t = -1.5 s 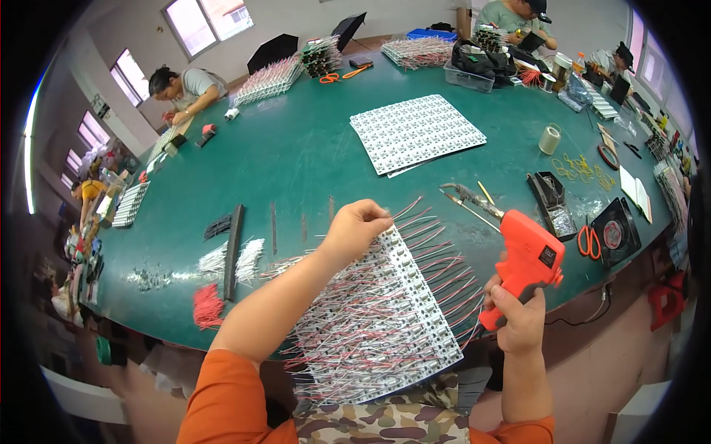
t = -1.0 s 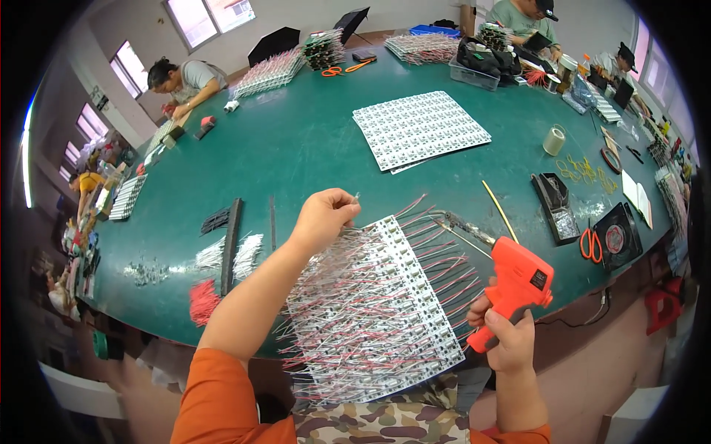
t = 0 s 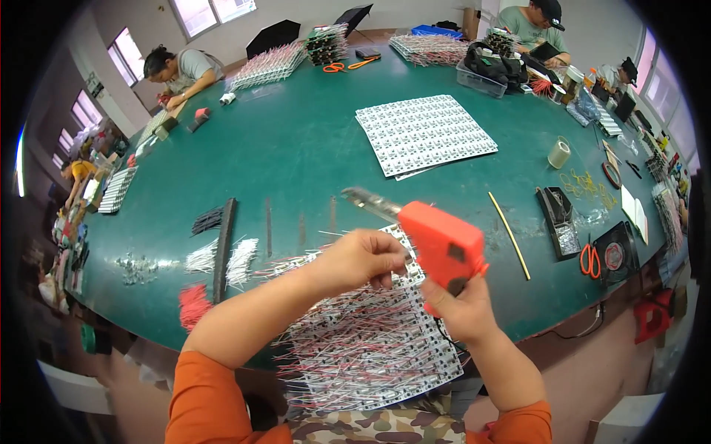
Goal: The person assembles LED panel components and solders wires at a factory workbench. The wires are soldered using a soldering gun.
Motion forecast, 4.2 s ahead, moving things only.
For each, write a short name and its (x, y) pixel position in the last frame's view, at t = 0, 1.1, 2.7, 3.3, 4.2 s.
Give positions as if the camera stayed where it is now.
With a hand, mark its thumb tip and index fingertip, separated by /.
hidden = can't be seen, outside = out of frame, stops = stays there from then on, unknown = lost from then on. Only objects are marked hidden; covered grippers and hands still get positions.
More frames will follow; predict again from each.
orange soldering gun: (441, 241) (482, 247) (448, 257) stops
left hand: (406, 256)/(405, 263) (363, 229)/(375, 224) unknown
right hand: (425, 284)/(426, 255) (464, 282)/(469, 254) (438, 294)/(444, 270) stops

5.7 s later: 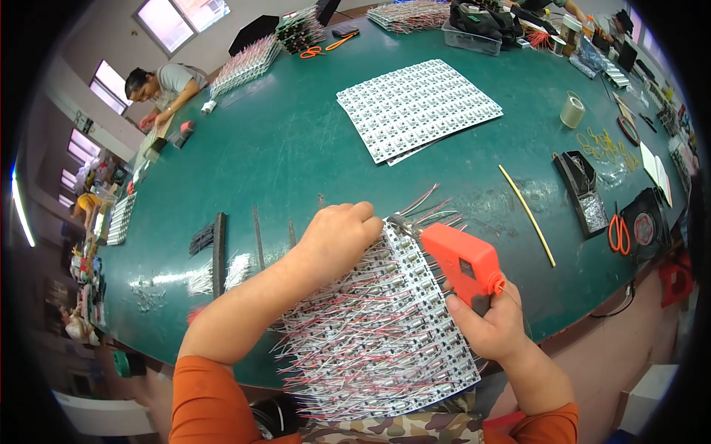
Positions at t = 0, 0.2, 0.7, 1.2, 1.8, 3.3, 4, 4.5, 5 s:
orange soldering gun: (461, 258) (464, 257) (456, 260) (452, 261) (452, 260) (460, 269) (467, 270) (476, 275) (474, 275)
right hand: (451, 302)/(457, 272) (453, 302)/(460, 270) (449, 303)/(455, 263) (448, 304)/(454, 261) (448, 303)/(452, 268) (454, 312)/(458, 275) (458, 313)/(464, 276) (462, 320)/(468, 284) (462, 317)/(468, 283)

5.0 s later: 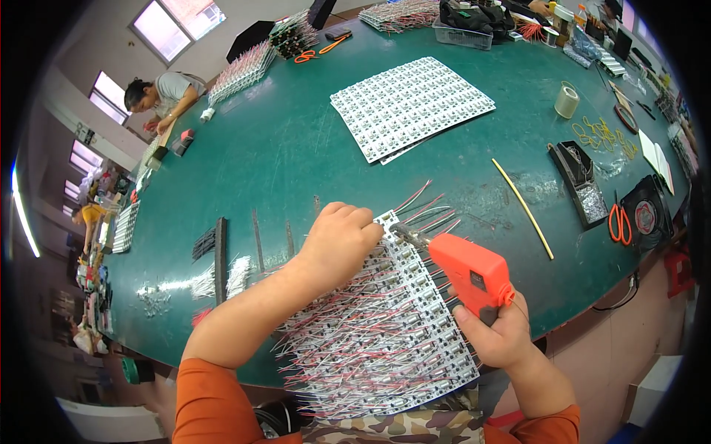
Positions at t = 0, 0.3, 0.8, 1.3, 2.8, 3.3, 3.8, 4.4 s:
orange soldering gun: (469, 270) (469, 270) (460, 271) (457, 271) (481, 279) (480, 279) (471, 280) (466, 281)
right hand: (458, 312)/(463, 278) (458, 314)/(463, 278) (453, 315)/(459, 274) (451, 315)/(458, 270) (468, 324)/(473, 287) (467, 323)/(473, 287) (462, 325)/(467, 289) (459, 324)/(463, 289)

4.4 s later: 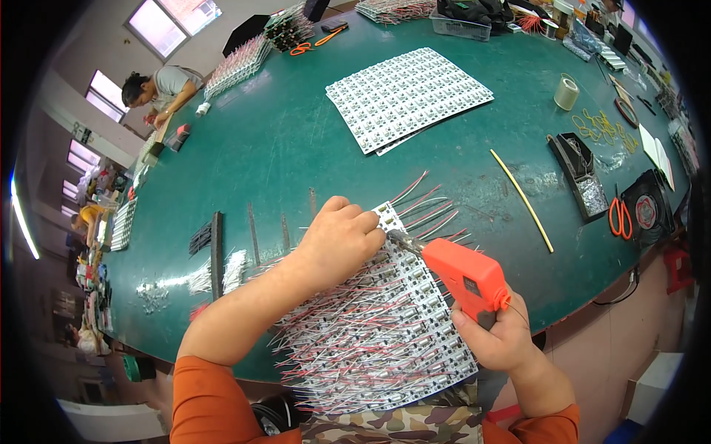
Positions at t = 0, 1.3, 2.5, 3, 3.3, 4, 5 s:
orange soldering gun: (463, 274) (473, 281) (480, 280) (472, 279) (467, 280) (470, 276) (510, 283)
left hand: (367, 244)/(372, 239) (367, 249)/(378, 241) (363, 247)/(375, 242) (363, 246)/(375, 241) (364, 246)/(375, 240) (364, 247)/(377, 239) (336, 250)/(354, 242)
right hand: (457, 318)/(461, 283) (461, 322)/(467, 288) (463, 324)/(470, 285) (460, 324)/(465, 289) (459, 321)/(464, 288) (461, 322)/(464, 290) (492, 325)/(496, 289)

